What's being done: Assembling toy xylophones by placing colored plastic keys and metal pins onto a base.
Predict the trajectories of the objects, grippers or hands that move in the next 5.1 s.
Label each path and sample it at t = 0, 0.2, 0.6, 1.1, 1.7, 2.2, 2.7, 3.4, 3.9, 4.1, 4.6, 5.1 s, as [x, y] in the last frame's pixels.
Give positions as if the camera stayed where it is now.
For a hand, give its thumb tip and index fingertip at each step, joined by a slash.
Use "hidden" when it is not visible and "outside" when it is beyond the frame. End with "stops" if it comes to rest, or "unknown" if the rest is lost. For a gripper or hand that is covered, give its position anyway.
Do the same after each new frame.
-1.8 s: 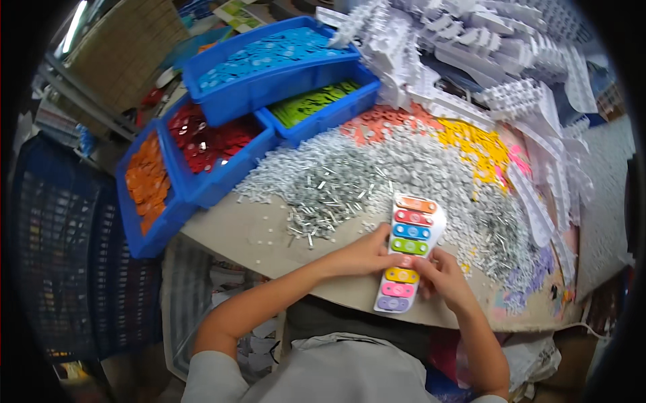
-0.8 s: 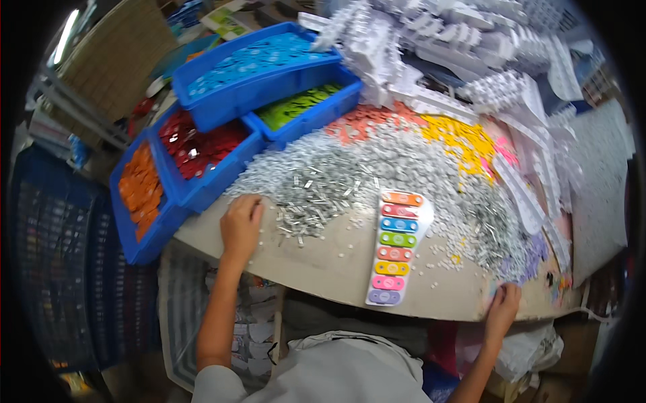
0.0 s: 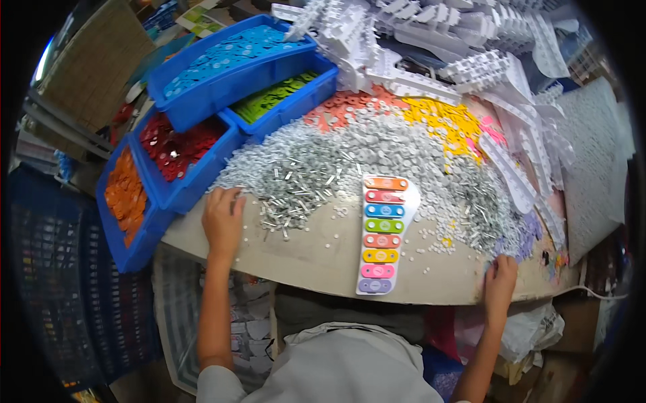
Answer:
left hand: [240, 199]/[238, 193] [239, 191]/[235, 185] [332, 251]/[336, 244] [363, 251]/[362, 253] [372, 253]/[362, 238] [376, 256]/[368, 244] [232, 202]/[230, 198] [352, 276]/[353, 272] [360, 270]/[363, 269] [366, 268]/[358, 247] [379, 266]/[376, 238] [330, 238]/[319, 211]
right hand: [495, 268]/[498, 265] [493, 264]/[495, 260] [411, 261]/[408, 263] [393, 255]/[404, 253] [387, 254]/[389, 252] [399, 251]/[400, 246] [503, 270]/[505, 270] [408, 274]/[407, 273] [391, 270]/[398, 272] [390, 272]/[401, 271] [383, 268]/[384, 278] [406, 257]/[402, 272]

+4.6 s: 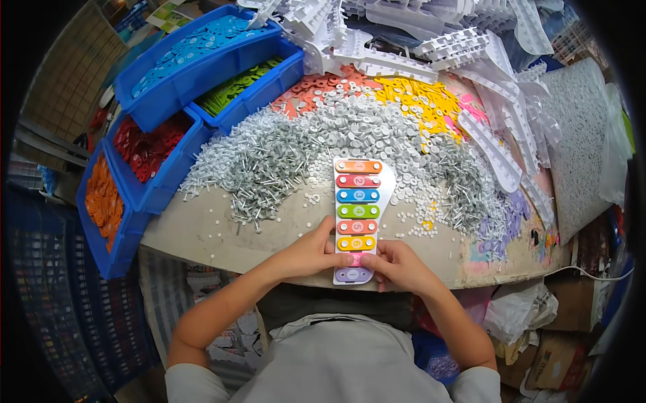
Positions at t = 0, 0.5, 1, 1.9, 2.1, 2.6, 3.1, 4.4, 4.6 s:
toy xylophone with colored keys: [358, 221] [357, 221] [357, 221] [357, 221] [357, 221] [353, 220] [372, 207] [258, 287] [246, 288]
left hand: [356, 254]/[352, 225] [303, 229]/[289, 201] [177, 195]/[174, 188] [332, 280]/[336, 277] [336, 278]/[340, 275] [340, 273]/[330, 251] [358, 263]/[347, 237] [249, 283]/[254, 281] [207, 286]/[205, 282]
right hand: [361, 256]/[363, 266] [384, 243]/[381, 259] [441, 244]/[442, 244] [426, 266]/[428, 259] [376, 274]/[380, 270] [364, 280]/[370, 274] [375, 262]/[374, 253] [328, 295]/[322, 292] [348, 285]/[345, 285]

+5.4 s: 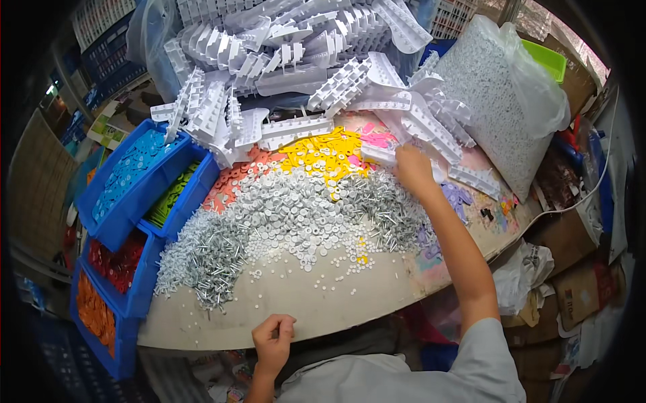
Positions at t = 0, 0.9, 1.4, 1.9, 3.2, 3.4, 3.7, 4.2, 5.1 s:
white plastic xylophone base: [402, 161] [296, 295] [294, 281] stops
left hand: [287, 319]/[292, 324] [289, 292]/[278, 272] [249, 266]/[245, 262] [245, 265]/[247, 261] [268, 257]/[267, 249] [278, 252]/[273, 244] [284, 250]/[276, 247] [266, 247]/[260, 245] [237, 264]/[230, 263]
right hand: [396, 164]/[400, 157] [367, 251]/[360, 243] [393, 220]/[391, 219] [316, 249]/[305, 246] [382, 225]/[379, 218] [384, 229]/[383, 221] [376, 226]/[374, 224] [389, 210]/[388, 206] [293, 260]/[293, 256]

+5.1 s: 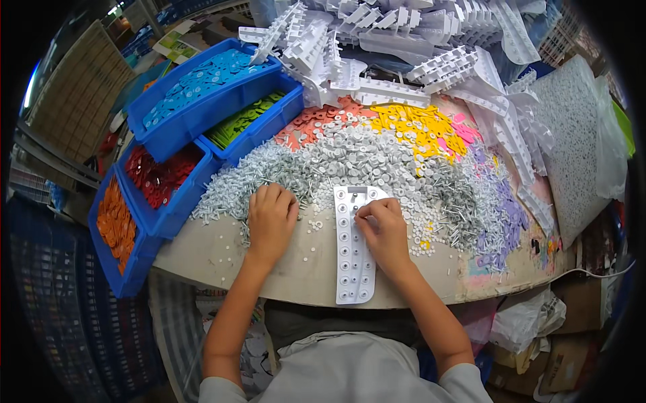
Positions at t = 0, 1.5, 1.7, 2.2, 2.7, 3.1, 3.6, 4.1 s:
left hand: [298, 207]/[292, 204] [326, 238]/[335, 227] [330, 249]/[336, 233] [352, 246]/[352, 239] [353, 253]/[354, 247] [358, 257]/[355, 248] [311, 217]/[308, 212] [348, 247]/[346, 239]
right hand: [360, 221]/[362, 217] [373, 239]/[365, 233] [367, 237]/[361, 225] [365, 242]/[358, 233] [373, 243]/[363, 229] [373, 247]/[365, 230] [443, 232]/[443, 225] [445, 220]/[446, 215]

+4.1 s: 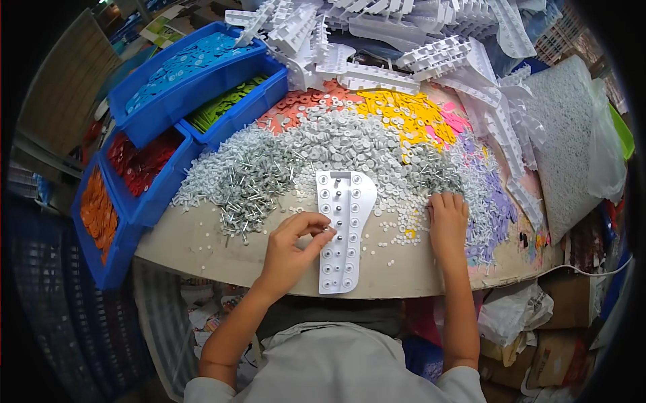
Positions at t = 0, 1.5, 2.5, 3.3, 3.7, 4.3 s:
left hand: [330, 235]/[328, 227] [281, 213]/[286, 205] [336, 283]/[336, 278] [284, 254]/[280, 239] [303, 249]/[295, 231] [314, 257]/[302, 248]
right hand: [431, 209]/[433, 205] [347, 267]/[347, 260] [368, 268]/[356, 249] [374, 254]/[373, 242] [366, 254]/[367, 242] [372, 249]/[371, 244]

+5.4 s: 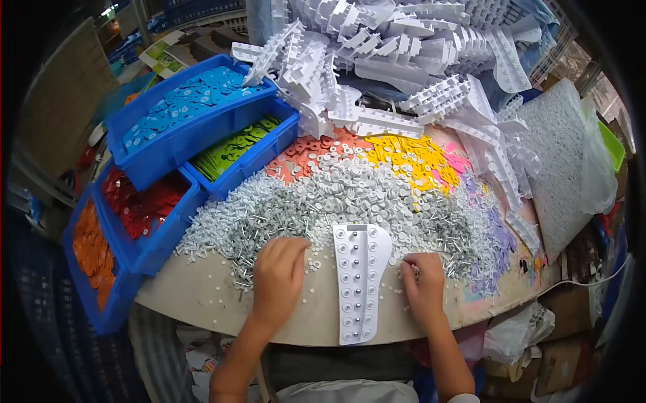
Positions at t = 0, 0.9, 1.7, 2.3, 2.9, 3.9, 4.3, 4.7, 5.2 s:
left hand: [302, 251]/[305, 241] [325, 231]/[327, 225] [309, 224]/[308, 216] [343, 238]/[343, 232] [306, 222]/[305, 218] [323, 246]/[322, 240] [344, 253]/[342, 248] [346, 251]/[343, 245] [335, 227]/[332, 223]
right hand: [405, 267]/[407, 264] [401, 259]/[405, 256] [375, 237]/[380, 234] [374, 236]/[377, 233] [382, 235]/[386, 233] [399, 252]/[401, 247] [403, 248]/[405, 244] [379, 247]/[380, 243] [378, 249]/[379, 246]

